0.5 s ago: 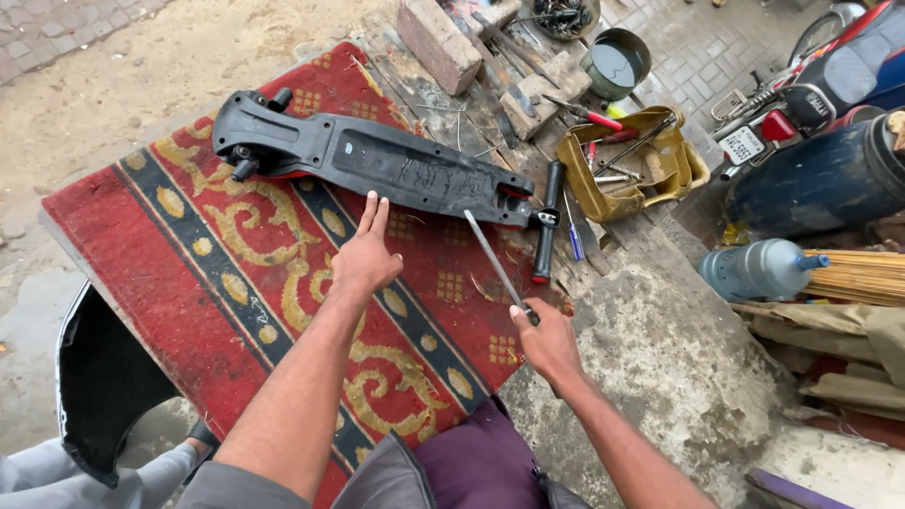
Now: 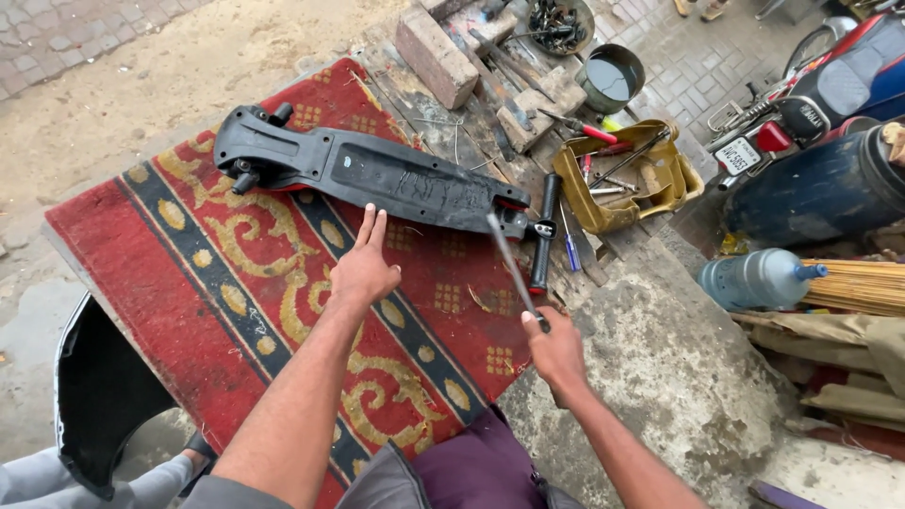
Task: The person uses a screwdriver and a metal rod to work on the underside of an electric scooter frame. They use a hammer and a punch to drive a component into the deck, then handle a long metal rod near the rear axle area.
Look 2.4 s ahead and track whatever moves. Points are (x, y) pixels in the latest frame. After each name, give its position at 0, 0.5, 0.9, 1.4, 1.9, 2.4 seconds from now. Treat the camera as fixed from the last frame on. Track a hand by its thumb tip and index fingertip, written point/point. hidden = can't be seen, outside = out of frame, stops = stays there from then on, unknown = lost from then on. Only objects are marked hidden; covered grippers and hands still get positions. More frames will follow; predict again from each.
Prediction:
long flat metal rod with dark handle: (519, 279) (568, 208) (541, 95) (527, 67) stops
left hand: (400, 274)/(385, 216) (404, 210)/(374, 176) (422, 182)/(387, 161) (428, 167)/(394, 148) stops
right hand: (521, 321)/(520, 321) (575, 249)/(597, 239) (565, 119)/(574, 108) (548, 82)/(554, 68) (545, 86)/(550, 71) (518, 102)/(528, 106)

